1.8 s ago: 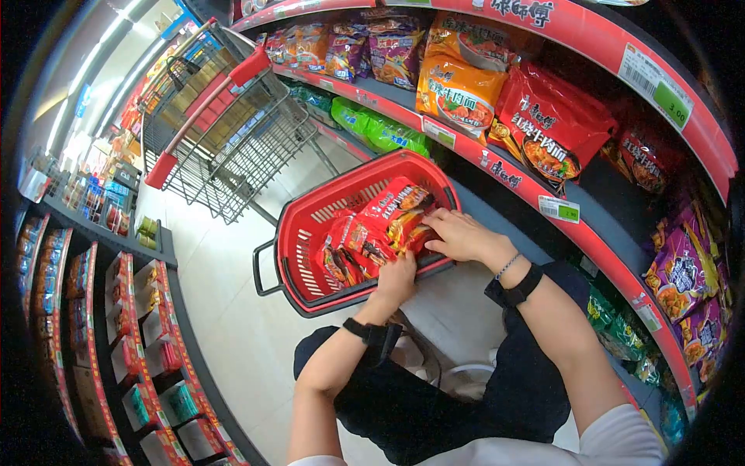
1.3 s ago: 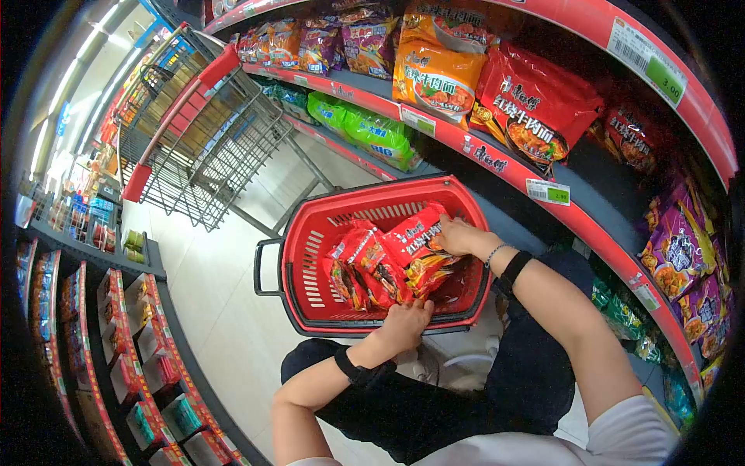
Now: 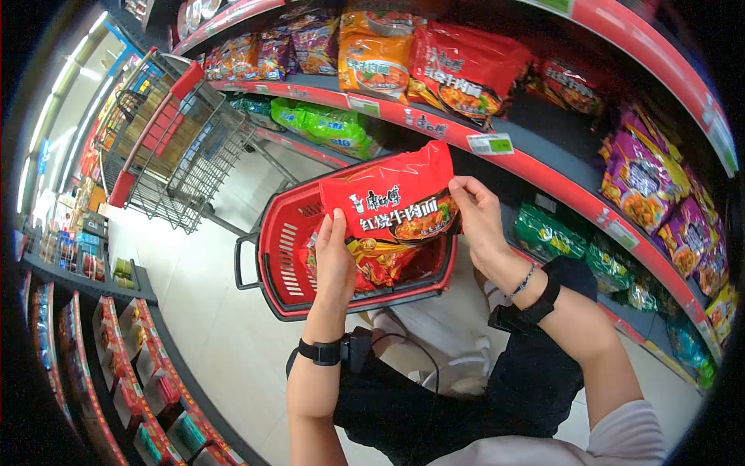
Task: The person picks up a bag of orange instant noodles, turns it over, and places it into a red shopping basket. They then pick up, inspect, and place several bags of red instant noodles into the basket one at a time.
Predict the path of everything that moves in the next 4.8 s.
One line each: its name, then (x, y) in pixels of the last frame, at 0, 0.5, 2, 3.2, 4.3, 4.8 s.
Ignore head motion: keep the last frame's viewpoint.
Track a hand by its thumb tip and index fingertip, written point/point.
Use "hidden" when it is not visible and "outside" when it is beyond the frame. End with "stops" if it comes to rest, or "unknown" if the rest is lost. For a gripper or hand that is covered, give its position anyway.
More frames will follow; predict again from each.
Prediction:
red instant noodle bag: (390, 206) (538, 195) (571, 80) (562, 84) stops
left hand: (336, 210)/(350, 203) (441, 179)/(442, 184) (573, 96)/(563, 75) unknown
right hand: (451, 184)/(444, 189) (579, 194)/(572, 190) (570, 115)/(593, 98) (484, 176)/(476, 159) (472, 173)/(464, 157) (473, 174)/(464, 160)

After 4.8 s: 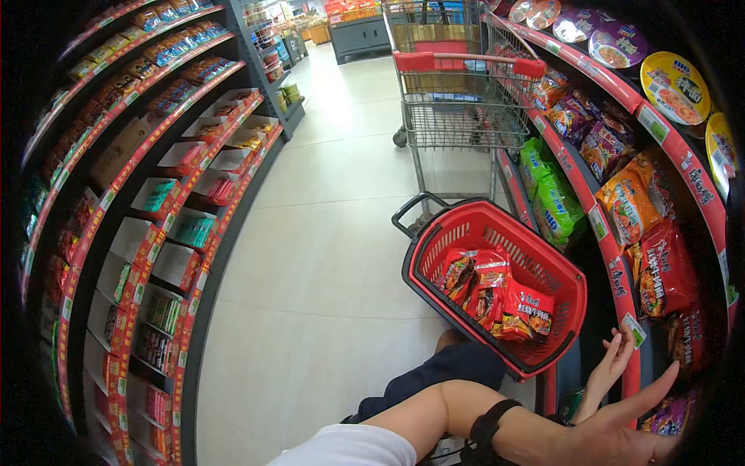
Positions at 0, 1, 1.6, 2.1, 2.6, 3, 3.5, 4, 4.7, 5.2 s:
red instant noodle bag: (526, 311) (526, 311) (526, 311) (526, 311) (526, 311) (526, 311) (526, 311) (526, 311) (539, 305) (592, 309)
right hand: (620, 337)/(622, 324) (612, 334)/(617, 324) (617, 333)/(622, 325) (616, 332)/(622, 324) (617, 333)/(625, 323) (618, 333)/(624, 324) (615, 332)/(622, 322) (593, 328)/(596, 322) (545, 342)/(554, 329) (589, 362)/(596, 335)

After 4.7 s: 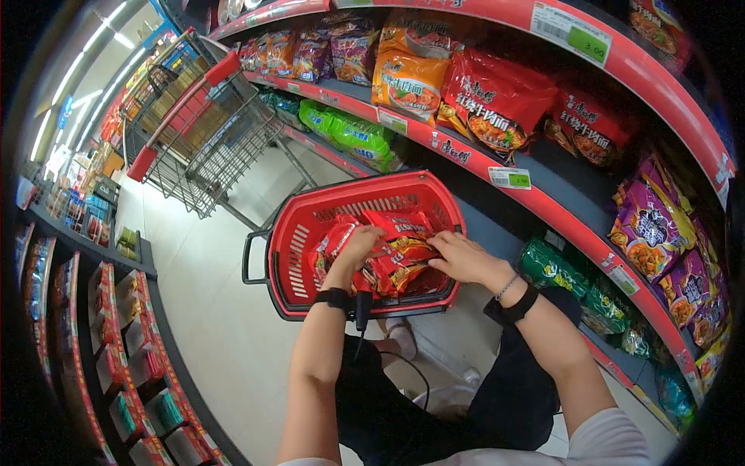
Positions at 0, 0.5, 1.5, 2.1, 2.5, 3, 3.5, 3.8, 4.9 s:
red instant noodle bag: (402, 238) (434, 211) (593, 142) (584, 134) (584, 134) (584, 134) (584, 134) (584, 134) hidden
red instant noodle bag: hidden (412, 247) (412, 247) (412, 247) (412, 247) (409, 248) (406, 240) (453, 218) (581, 146)
left hand: (380, 226)/(385, 232) (379, 198)/(397, 186) (598, 191)/(594, 167) (583, 195)/(581, 177) (405, 213)/(397, 208) (376, 250)/(371, 249) (369, 220)/(369, 218) (390, 178)/(413, 176) (570, 229)/(573, 191)
right hand: (433, 264)/(433, 244) (474, 260)/(463, 226) (602, 179)/(627, 167) (596, 187)/(608, 166) (459, 261)/(455, 240) (426, 282)/(420, 262) (446, 255)/(450, 214) (491, 244)/(481, 223) (585, 174)/(615, 167)

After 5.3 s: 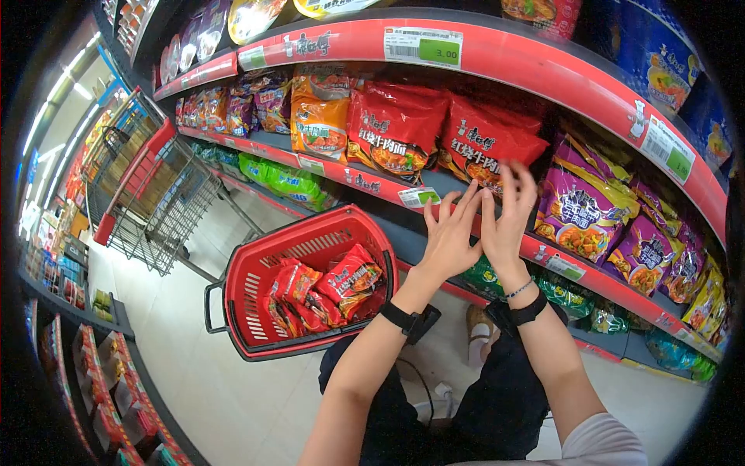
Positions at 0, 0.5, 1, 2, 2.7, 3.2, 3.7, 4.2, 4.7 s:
red instant noodle bag: (352, 278) (352, 278) (344, 283) (348, 235) (410, 247) (422, 269) (450, 204) (448, 219) (479, 165)
left hand: (481, 239)/(480, 191) (422, 242)/(413, 209) (289, 296)/(265, 290) (285, 230)/(294, 238) (356, 227)/(376, 229) (422, 262)/(418, 244) (425, 248)/(417, 224) (404, 227)/(401, 202) (479, 232)/(470, 190)
right hand: (496, 190)/(520, 161) (436, 206)/(438, 184) (353, 315)/(345, 294) (366, 248)/(371, 229) (462, 206)/(445, 212) (430, 290)/(428, 266) (488, 214)/(465, 196) (474, 241)/(476, 212) (491, 183)/(509, 166)

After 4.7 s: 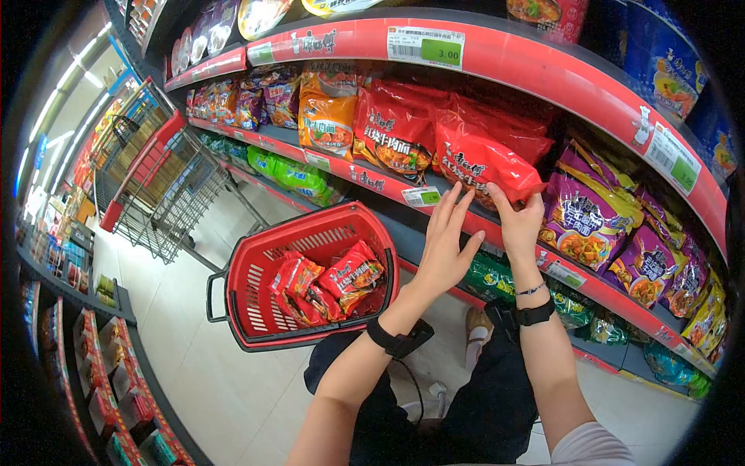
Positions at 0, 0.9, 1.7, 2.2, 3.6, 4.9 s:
red instant noodle bag: (483, 167) (473, 159) (425, 171) stops
red instant noodle bag: (353, 274) (353, 274) (340, 279) (339, 275) (320, 251) (322, 250)
left hand: (479, 234)/(471, 191) (467, 240)/(471, 199) (329, 270)/(323, 259) (315, 283)/(320, 280) (292, 231)/(309, 227) (301, 231)/(309, 221)
right hand: (492, 186)/(512, 170) (476, 199)/(497, 168) (351, 280)/(352, 259) (343, 293)/(342, 268) (356, 231)/(352, 231) (361, 222)/(357, 212)

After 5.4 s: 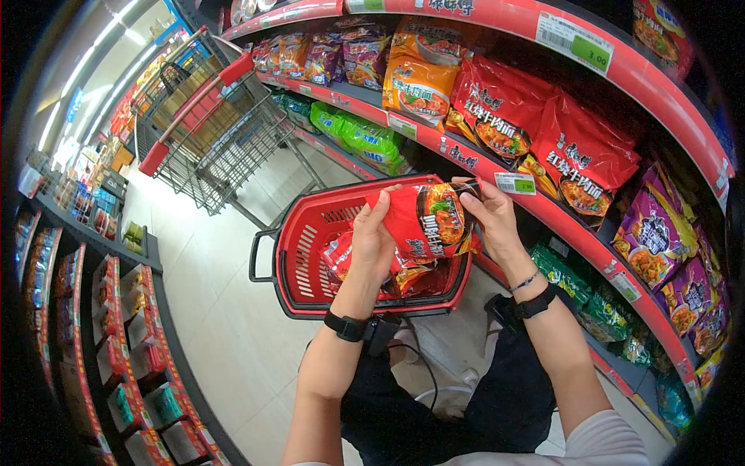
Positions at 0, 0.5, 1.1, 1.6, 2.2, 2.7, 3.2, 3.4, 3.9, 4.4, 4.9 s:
red instant noodle bag: (426, 221) (439, 227) (445, 182) (426, 182) (435, 178) (507, 127) (514, 66) (497, 69) (515, 75) hidden hidden
left hand: (381, 193)/(394, 187) (422, 207)/(430, 202) (392, 189)/(395, 181) (367, 183)/(378, 176) (372, 171)/(380, 169) (419, 153)/(410, 147) (546, 122)/(535, 96) (545, 123)/(528, 94) (534, 139)/(522, 122) (425, 184)/(418, 173) (401, 242)/(396, 247)
right hand: (462, 195)/(454, 187) (461, 214)/(470, 171) (492, 186)/(481, 180) (477, 191)/(463, 178) (466, 213)/(475, 181) (536, 183)/(545, 162) (563, 82)/(573, 75) (549, 72)/(555, 66) (559, 72)/(560, 62) (541, 84)/(543, 71) (419, 284)/(412, 263)

